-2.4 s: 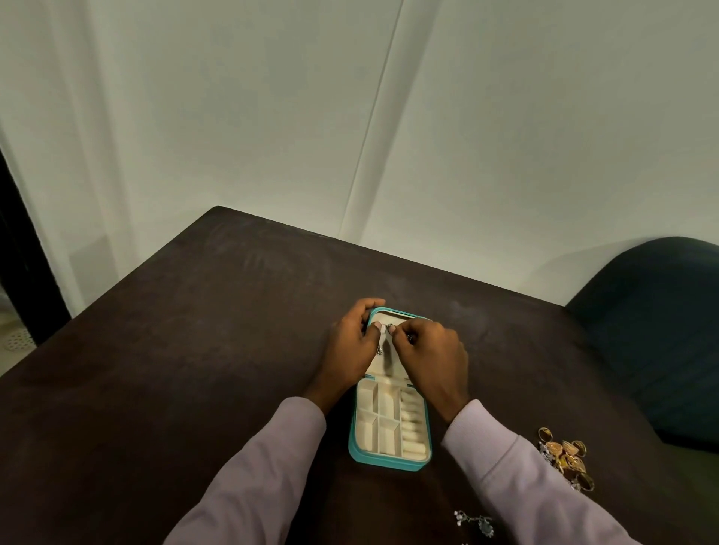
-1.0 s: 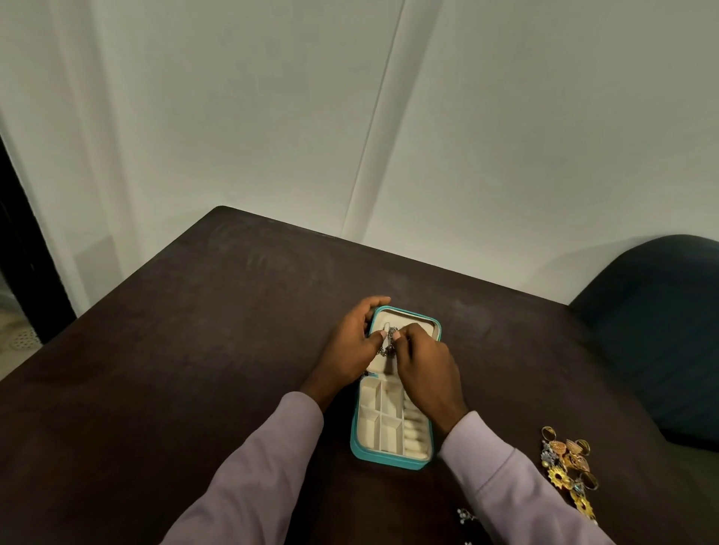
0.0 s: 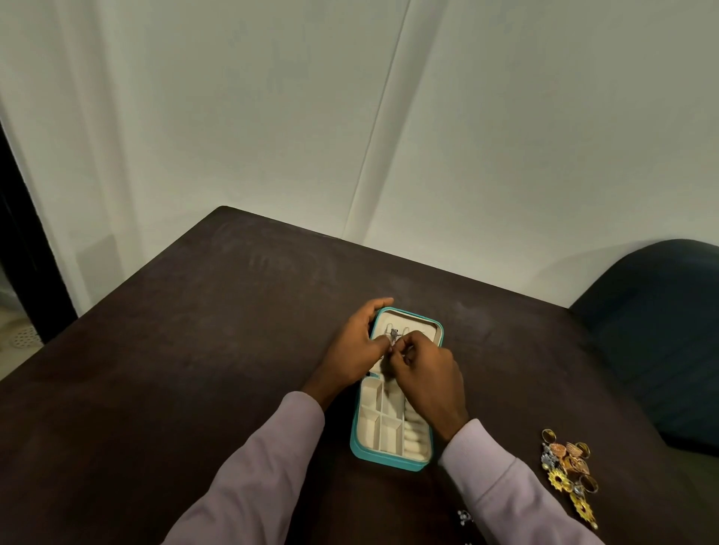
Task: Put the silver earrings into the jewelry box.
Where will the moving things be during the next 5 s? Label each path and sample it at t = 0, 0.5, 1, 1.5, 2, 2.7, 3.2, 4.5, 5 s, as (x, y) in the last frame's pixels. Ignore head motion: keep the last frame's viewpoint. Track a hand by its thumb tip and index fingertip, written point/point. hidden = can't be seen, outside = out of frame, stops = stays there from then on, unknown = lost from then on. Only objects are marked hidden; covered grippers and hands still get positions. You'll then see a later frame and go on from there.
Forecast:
left hand: (389, 339)/(393, 300) (384, 338)/(393, 302) (376, 337)/(392, 302) (375, 331)/(387, 300) (382, 337)/(389, 297) (378, 332)/(395, 301) (380, 334)/(397, 298) (381, 327)/(393, 300) (383, 328)/(394, 301)
right hand: (393, 346)/(395, 351) (393, 346)/(398, 355) (389, 351)/(389, 358) (400, 344)/(405, 348) (404, 333)/(398, 333) (392, 340)/(400, 338) (406, 330)/(402, 336) (402, 334)/(402, 333) (387, 346)/(393, 337)

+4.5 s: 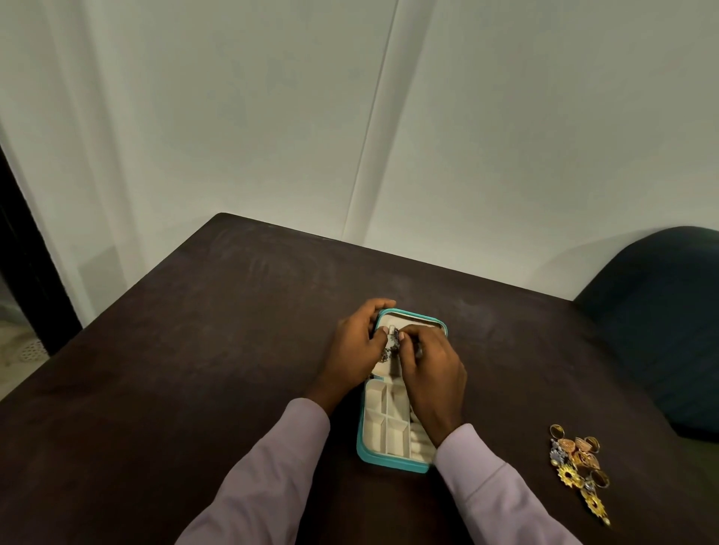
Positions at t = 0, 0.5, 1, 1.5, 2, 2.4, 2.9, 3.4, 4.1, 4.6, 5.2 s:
left hand: (383, 328)/(394, 301) (385, 330)/(395, 302) (385, 328)/(394, 301) (385, 329)/(395, 302) (396, 334)/(396, 302) (385, 332)/(395, 302) (386, 335)/(394, 300) (376, 325)/(388, 298) (380, 308)/(393, 312) (344, 299)/(344, 286) outside/(528, 528)
right hand: (404, 335)/(404, 333) (389, 347)/(395, 338) (396, 343)/(403, 336) (404, 338)/(401, 338) (408, 337)/(409, 338) (400, 337)/(401, 342) (396, 340)/(397, 349) (391, 340)/(390, 358) (416, 349)/(416, 364) (521, 428)/(521, 441) outside/(527, 525)

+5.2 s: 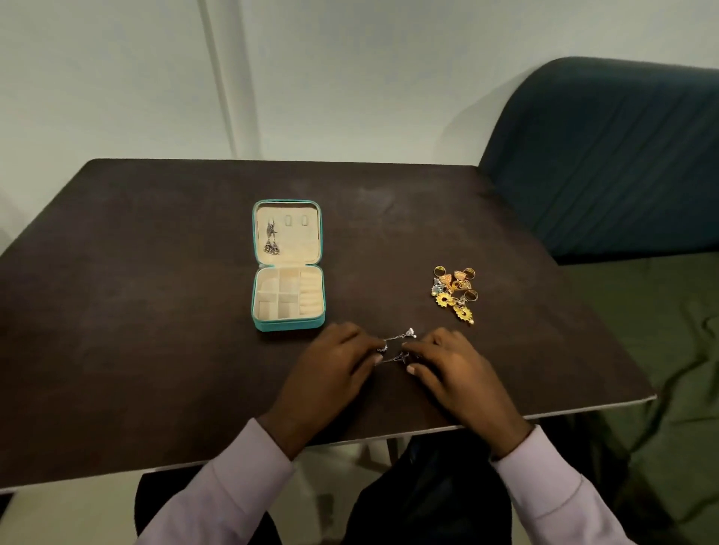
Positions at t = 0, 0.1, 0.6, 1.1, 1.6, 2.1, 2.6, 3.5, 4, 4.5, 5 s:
silver dangling earring: (394, 358) (394, 358) (401, 363) (401, 346) (409, 304) (387, 292) (358, 293) (349, 280) (318, 243) (299, 238) (301, 230)
left hand: (382, 352)/(388, 335) (388, 354)/(397, 334) (411, 368)/(408, 351) (401, 338)/(409, 339) (404, 304)/(411, 284) (374, 297)/(373, 263) (341, 294)/(343, 271) (327, 288)/(329, 291) (303, 251)/(304, 242) (263, 225)/(262, 217) (288, 228)/(261, 178)
right hand: (408, 363)/(398, 337) (408, 362)/(394, 340) (408, 359)/(405, 352) (410, 351)/(407, 348) (419, 288)/(411, 305) (391, 284)/(375, 270) (343, 310)/(335, 295) (331, 283)/(329, 283) (312, 233)/(319, 245) (290, 223)/(300, 231) (281, 214)/(290, 218)

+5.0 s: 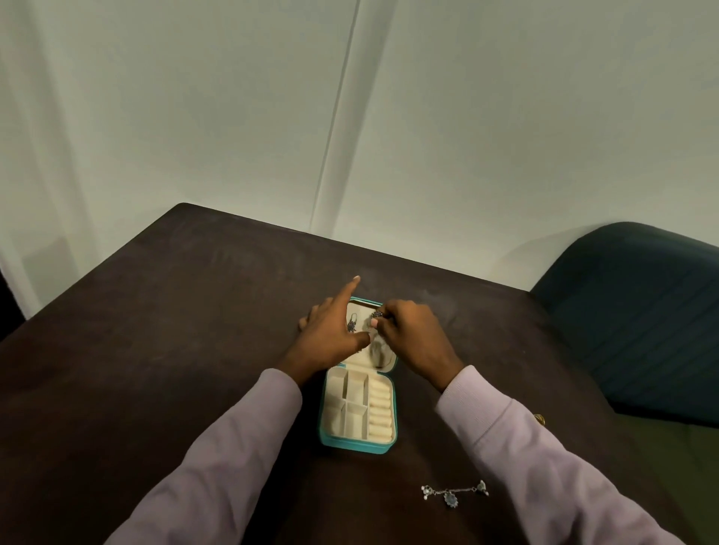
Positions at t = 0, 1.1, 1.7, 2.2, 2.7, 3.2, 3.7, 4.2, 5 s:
left hand: (372, 331)/(356, 273) (371, 320)/(369, 293) (366, 310)/(365, 295) (364, 317)/(364, 293) (362, 324)/(365, 292) (362, 323)/(366, 291) (363, 321)/(367, 289) (360, 324)/(366, 292) (375, 326)/(384, 307)
right hand: (372, 316)/(376, 321) (377, 317)/(377, 312) (381, 321)/(385, 318) (374, 335)/(380, 332) (366, 343)/(375, 343) (372, 338)/(380, 333) (380, 335)/(380, 331) (376, 338)/(380, 333) (387, 323)/(383, 327)

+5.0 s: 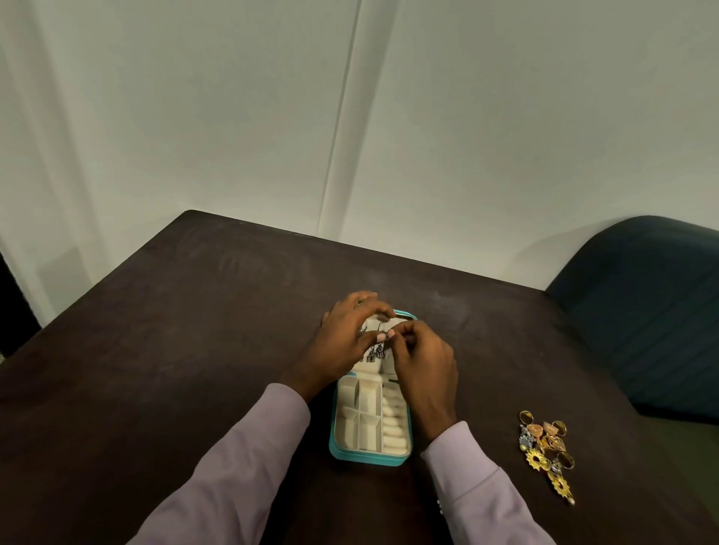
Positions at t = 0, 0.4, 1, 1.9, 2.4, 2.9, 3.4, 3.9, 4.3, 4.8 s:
left hand: (384, 332)/(393, 312) (379, 329)/(384, 326) (382, 329)/(386, 328) (381, 333)/(379, 321) (363, 306)/(374, 297) (358, 294)/(359, 283) (355, 299)/(357, 294) (348, 297)/(366, 311) (356, 330)/(365, 323) (361, 360)/(375, 358)
right hand: (396, 329)/(392, 332) (392, 337)/(393, 342) (395, 337)/(393, 338) (379, 353)/(384, 358) (380, 362)/(384, 369) (394, 370)/(397, 376) (385, 392)/(390, 378) (374, 418)/(379, 410) (382, 415)/(383, 412) (384, 426)/(386, 419)

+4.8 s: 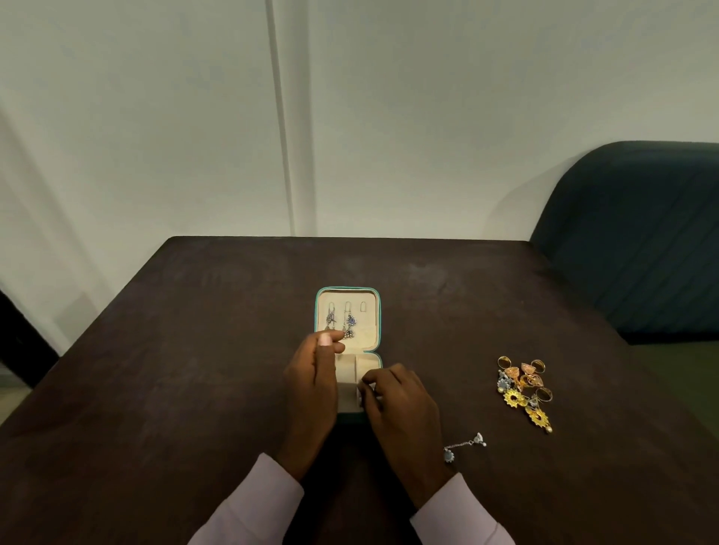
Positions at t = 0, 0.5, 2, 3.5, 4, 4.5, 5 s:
left hand: (322, 337)/(339, 334) (332, 325)/(348, 325) (353, 343)/(352, 319) (352, 342)/(353, 319) (356, 342)/(352, 319) (356, 342)/(355, 320) (363, 350)/(353, 328)
right hand: (359, 392)/(361, 386) (361, 386)/(361, 374) (355, 304)/(356, 303) (353, 315)/(352, 312) (355, 313)/(359, 308) (355, 313)/(359, 315) (360, 314)/(362, 309)

